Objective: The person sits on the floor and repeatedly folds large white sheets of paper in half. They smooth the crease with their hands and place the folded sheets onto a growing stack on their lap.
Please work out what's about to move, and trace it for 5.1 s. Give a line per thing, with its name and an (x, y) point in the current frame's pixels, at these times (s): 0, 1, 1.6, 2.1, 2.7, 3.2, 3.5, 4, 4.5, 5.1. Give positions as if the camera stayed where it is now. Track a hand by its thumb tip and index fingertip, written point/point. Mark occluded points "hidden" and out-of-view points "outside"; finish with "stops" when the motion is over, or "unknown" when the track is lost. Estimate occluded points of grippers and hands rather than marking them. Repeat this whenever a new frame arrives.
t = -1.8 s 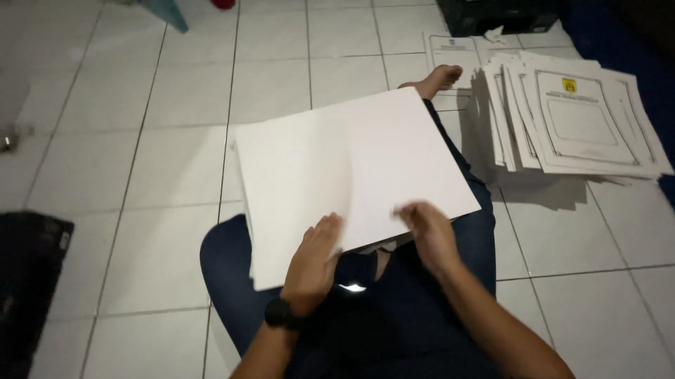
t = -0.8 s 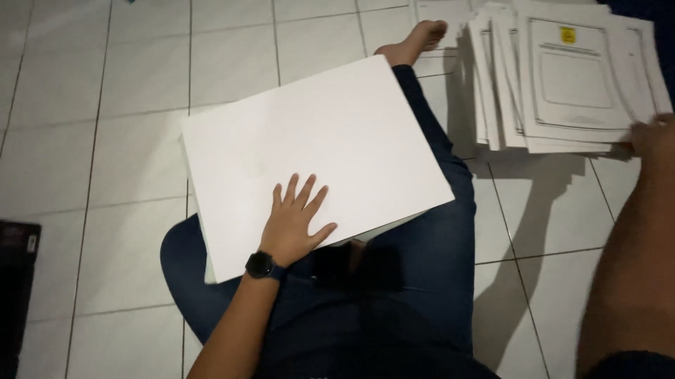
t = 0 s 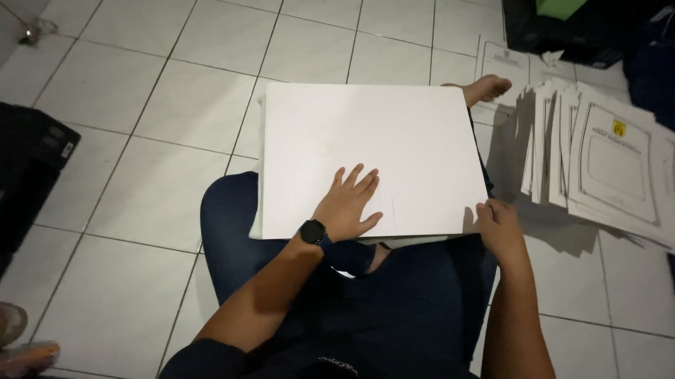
blank white folder sheet: (369, 160) (371, 159) (374, 159) (374, 159) (369, 158) (310, 158) (311, 156) (318, 158) (321, 161) (342, 164)
left hand: (381, 215)/(378, 181) (384, 239)/(373, 184) (399, 240)/(392, 201) (396, 235)/(388, 200) (389, 244)/(387, 191) (335, 179)/(325, 149) (357, 202)/(349, 171) (351, 195)/(347, 170) (362, 211)/(358, 178) (364, 231)/(378, 199)
right hand: (473, 200)/(479, 204) (490, 211)/(500, 221) (477, 207)/(487, 191) (457, 211)/(487, 175) (404, 206)/(404, 185) (367, 215)/(369, 205) (359, 185)/(363, 160) (351, 115)/(360, 96) (421, 195)/(425, 180) (451, 197)/(445, 209)

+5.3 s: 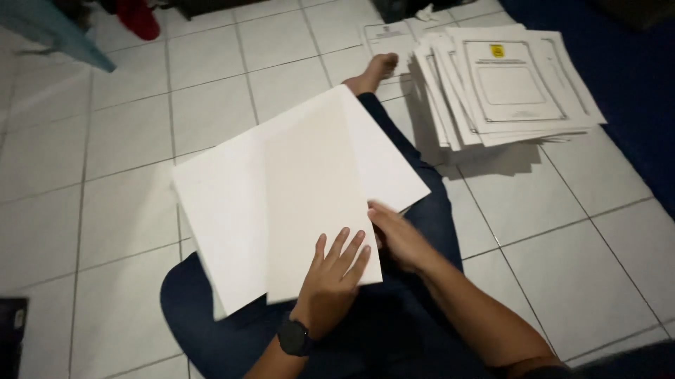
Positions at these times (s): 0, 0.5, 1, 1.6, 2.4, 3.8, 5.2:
blank white folder sheet: (316, 200) (413, 115) (518, 83) stops
white folder sheet with yellow emblem: hidden (289, 191) (289, 191) (289, 191) (285, 189) (241, 215) (255, 215)
left hand: (347, 270)/(367, 248) (354, 245)/(343, 213) (338, 233)/(317, 199) (312, 232)/(303, 206) (301, 220)/(305, 209) (288, 235)/(274, 207) (280, 237)/(272, 213)
right hand: (368, 211)/(359, 216) (487, 147)/(496, 159) (543, 105)/(561, 90) (409, 184)/(424, 181) (378, 199)/(373, 173) (310, 251)/(310, 242) (255, 155)/(257, 133)

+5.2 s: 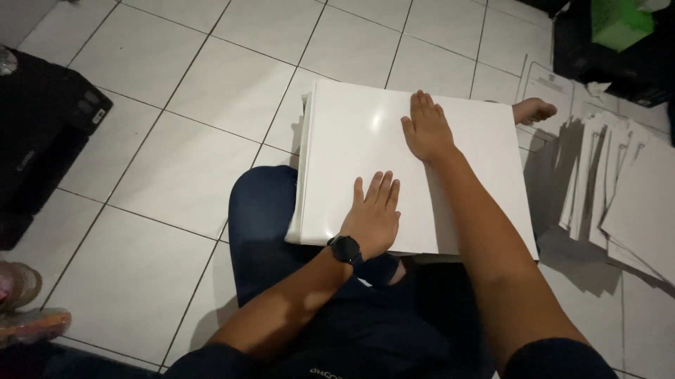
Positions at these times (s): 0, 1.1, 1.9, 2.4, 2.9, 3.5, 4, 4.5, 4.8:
blank white folder sheet: (649, 211) (649, 211) (649, 211) (656, 231) (664, 252) (652, 252) outside hidden hidden
white folder sheet with yellow emblem: (359, 168) (362, 168) (488, 195) outside (666, 210) stops
left hand: (397, 210)/(398, 183) (399, 253)/(412, 217) (463, 279)/(455, 287) (452, 242)/(458, 217) (457, 255)/(458, 218) (453, 254)/(456, 216) (455, 253)/(458, 217) (452, 258)/(450, 213) (452, 255)/(443, 208)
right hand: (404, 118)/(414, 99) (468, 214)/(481, 198) (522, 258)/(526, 249) outside outside outside outside (589, 235)/(598, 234) (503, 251)/(517, 245)

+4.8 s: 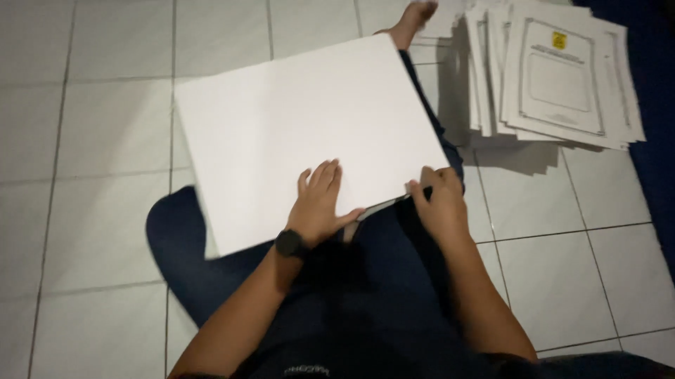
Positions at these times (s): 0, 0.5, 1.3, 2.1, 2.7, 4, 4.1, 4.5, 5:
white folder sheet with yellow emblem: (308, 139) (308, 139) (308, 139) (305, 147) (297, 151) (263, 154) (262, 154) (253, 158) (255, 122)
left hand: (363, 211)/(340, 170) (362, 214)/(336, 173) (361, 212)/(340, 175) (349, 161)/(337, 142) (309, 155)/(311, 154) (291, 189)/(283, 161) (292, 189)/(284, 160) (321, 234)/(301, 184) (306, 236)/(294, 225)
right hand: (410, 186)/(424, 174) (416, 179)/(444, 165) (426, 170)/(445, 168) (355, 203)/(361, 173) (374, 213)/(408, 172) (273, 90)/(278, 67) (279, 103)/(283, 79) (354, 181)/(354, 155) (358, 217)/(341, 213)

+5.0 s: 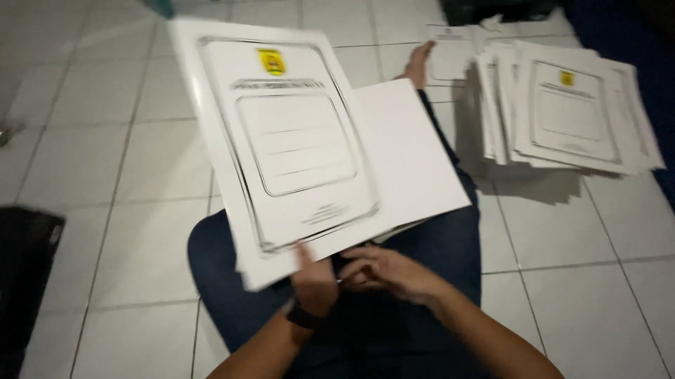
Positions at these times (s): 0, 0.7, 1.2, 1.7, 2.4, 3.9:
white folder sheet with yellow emblem: (287, 147) (528, 92) (538, 112) stops
left hand: (328, 249)/(318, 238) (376, 213)/(374, 191) (384, 230)/(363, 185) (379, 231)/(350, 187) (356, 205)/(354, 192) (237, 197)/(207, 168)
right hand: (377, 232)/(362, 229) (568, 167)/(585, 154) (509, 172)/(506, 189) (439, 194)/(458, 196) (452, 168)/(450, 162) (356, 222)/(348, 201)

